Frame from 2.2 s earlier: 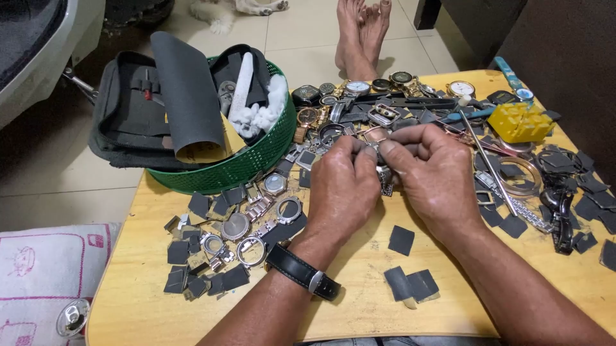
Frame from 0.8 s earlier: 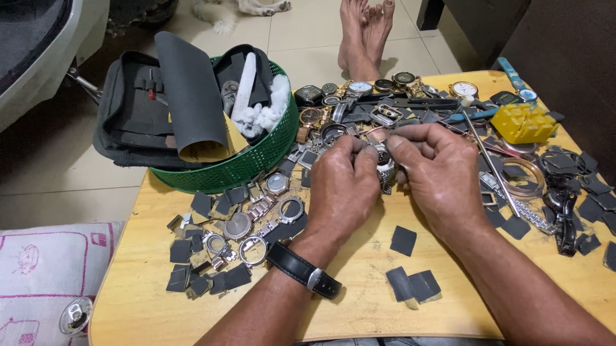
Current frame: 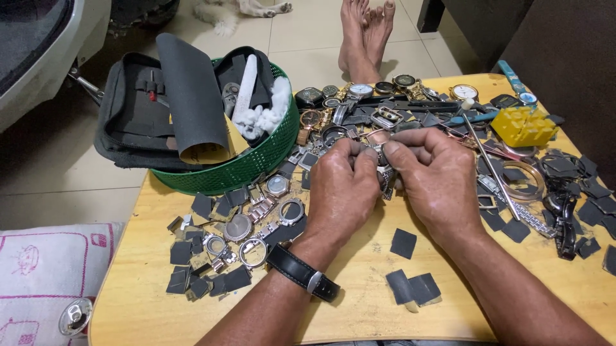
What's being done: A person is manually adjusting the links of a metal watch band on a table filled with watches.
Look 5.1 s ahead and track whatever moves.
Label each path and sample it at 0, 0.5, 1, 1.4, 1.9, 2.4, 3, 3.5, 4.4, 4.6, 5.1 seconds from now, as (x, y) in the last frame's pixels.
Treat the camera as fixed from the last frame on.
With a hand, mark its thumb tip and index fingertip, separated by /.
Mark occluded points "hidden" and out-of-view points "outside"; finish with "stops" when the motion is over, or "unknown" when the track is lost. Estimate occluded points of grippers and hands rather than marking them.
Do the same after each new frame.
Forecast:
right hand: (393, 145)/(398, 139) (396, 143)/(399, 136) (397, 147)/(402, 139) (397, 152)/(401, 144) (395, 147)/(399, 141) (393, 143)/(400, 137) (401, 146)/(413, 140) (397, 151)/(407, 130) (388, 155)/(397, 148) stops

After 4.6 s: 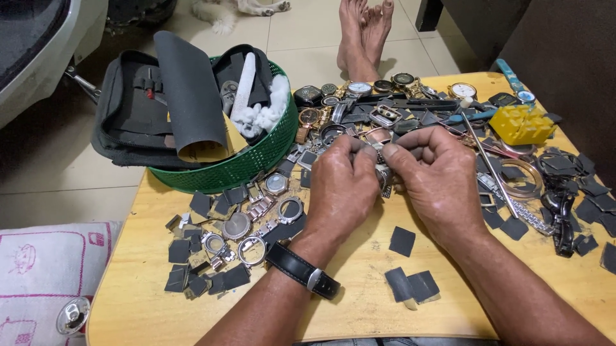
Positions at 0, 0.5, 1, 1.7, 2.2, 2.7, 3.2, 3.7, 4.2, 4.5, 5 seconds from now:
silver metal-band watch: (383, 171) (382, 168) (384, 168) (391, 175) (388, 173) (383, 168) (394, 174) stops
left hand: (370, 156)/(372, 157) (369, 154)/(371, 153) (368, 153)/(374, 158) (376, 159)/(381, 162) (374, 156)/(376, 161) (370, 151)/(370, 152) (379, 159)/(387, 163) (381, 163)/(390, 146) (380, 162)/(389, 147) (383, 162)/(389, 139) (379, 162)/(389, 157)
right hand: (389, 156)/(397, 148) (391, 156)/(397, 147) (393, 152)/(397, 146) (389, 143)/(395, 142) (387, 141)/(393, 137) (388, 154)/(395, 146) (386, 141)/(394, 135) (393, 143)/(398, 131) (395, 151)/(402, 134) (396, 143)/(403, 128) (388, 145)/(390, 137)

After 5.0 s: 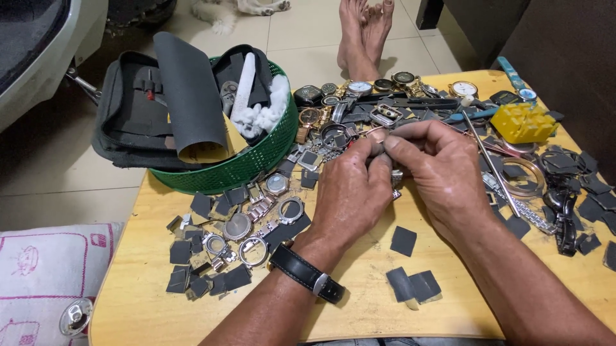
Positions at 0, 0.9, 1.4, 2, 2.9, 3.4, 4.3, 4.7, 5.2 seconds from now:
silver metal-band watch: (396, 176) (402, 173) (400, 170) (399, 169) (396, 170) (393, 172) (398, 170) (393, 162) (394, 162)
small dark sandpaper piece: (387, 146) (397, 141) (397, 143) (395, 141) (393, 142) (392, 143) (394, 140) (395, 133) (398, 129)
left hand: (379, 162)/(389, 157) (388, 169)/(393, 173) (386, 164)/(391, 163) (387, 163)/(389, 158) (382, 163)/(390, 160) (378, 161)/(382, 162) (385, 164)/(388, 165) (379, 160)/(382, 165) (381, 161)/(383, 166)
right hand: (389, 146)/(390, 137) (400, 139)/(404, 127) (405, 145)/(414, 120) (400, 146)/(409, 123) (395, 146)/(406, 126) (390, 143)/(405, 124) (398, 143)/(408, 123) (398, 138)/(409, 120) (402, 136)/(410, 123)

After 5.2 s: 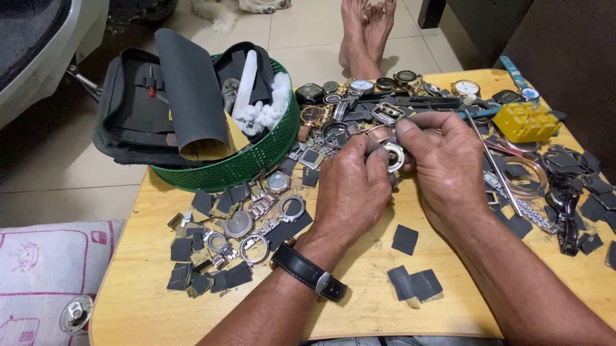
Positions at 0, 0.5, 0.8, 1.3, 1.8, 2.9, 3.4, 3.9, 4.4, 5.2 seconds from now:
silver metal-band watch: (394, 159) (400, 162) (393, 159) (393, 168) (391, 166) (393, 163) (386, 157) (390, 156) (400, 157) (406, 146)
small dark sandpaper piece: (398, 125) (398, 127) (397, 126) (391, 136) (393, 138) (393, 147) (390, 144) (394, 142) (394, 140) (416, 141)
left hand: (381, 157)/(383, 162) (384, 161)/(390, 151) (379, 156)/(384, 160) (381, 158)/(385, 160) (379, 156)/(384, 161) (386, 160)/(391, 166) (370, 150)/(380, 155) (377, 158)/(384, 141) (388, 166)/(397, 165) (405, 167)/(412, 157)
right hand: (402, 132)/(411, 120) (403, 132)/(410, 121) (401, 134)/(409, 123) (392, 142)/(404, 121) (396, 144)/(410, 119) (399, 145)/(404, 135) (394, 147)/(401, 148) (398, 155)/(407, 133) (406, 149)/(410, 138) (422, 142)/(426, 130)

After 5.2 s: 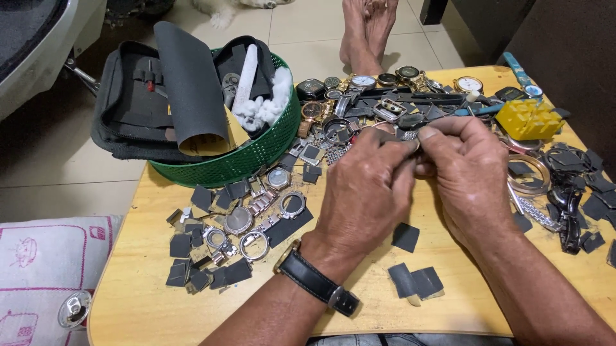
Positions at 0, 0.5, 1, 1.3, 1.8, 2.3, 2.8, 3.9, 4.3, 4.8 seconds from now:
silver metal-band watch: (410, 142) (398, 143) (384, 138) (371, 136) stops
small dark sandpaper piece: (421, 136) (419, 154) (418, 172) stops
blue-handled sanding stick: (463, 112) (463, 112) (463, 112) (452, 111) (451, 115) (447, 92) (427, 70) (408, 139) (407, 125) (433, 109)
yellow plastic holder block: (529, 119) (529, 119) (529, 119) (529, 119) (540, 117) (548, 115) (538, 116) (529, 122) stops
left hand: (409, 164)/(415, 153) (398, 158)/(400, 157) (381, 137)/(385, 149) (372, 138)/(382, 143) (370, 143)/(380, 145) (372, 146)/(377, 140) (371, 146)/(363, 126) (361, 148)/(366, 129) (368, 148)/(370, 126) (365, 150)/(360, 128)
right hand: (426, 139)/(430, 126) (423, 136)/(423, 113) (496, 107)/(488, 96) (457, 117)/(452, 100) (460, 118)/(455, 111) (456, 107)/(461, 99) (438, 104)/(432, 85) (416, 148)/(413, 145) (416, 141)/(418, 134) (434, 125)/(433, 119)

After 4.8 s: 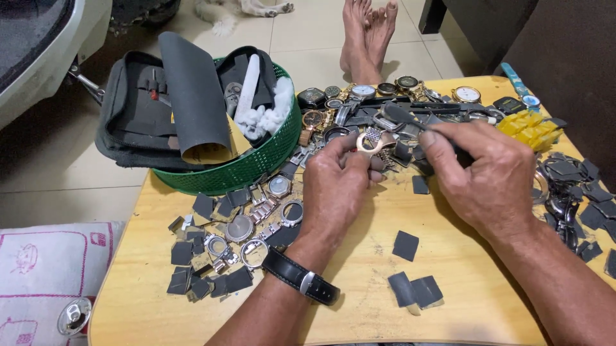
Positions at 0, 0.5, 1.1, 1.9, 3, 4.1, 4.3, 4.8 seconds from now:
silver metal-band watch: (372, 143) (373, 153) (374, 151) (373, 148) (370, 148) (374, 132) (358, 122) (364, 134)
blue-handled sanding stick: (428, 130) (398, 154) (407, 148) (404, 146) (405, 146) (404, 126) (389, 132) (397, 131)
left hand: (365, 159)/(361, 136) (365, 161)/(373, 143) (362, 157)/(355, 136) (355, 156)/(356, 139) (359, 156)/(355, 132) (369, 151)/(357, 123) (359, 148)/(340, 112) (361, 153)/(340, 117)
right hand: (433, 135)/(432, 129) (408, 159)/(404, 155) (411, 156)/(411, 149) (405, 149)/(405, 151) (410, 151)/(413, 149) (411, 127)/(416, 119) (397, 127)/(399, 129) (404, 127)/(407, 131)

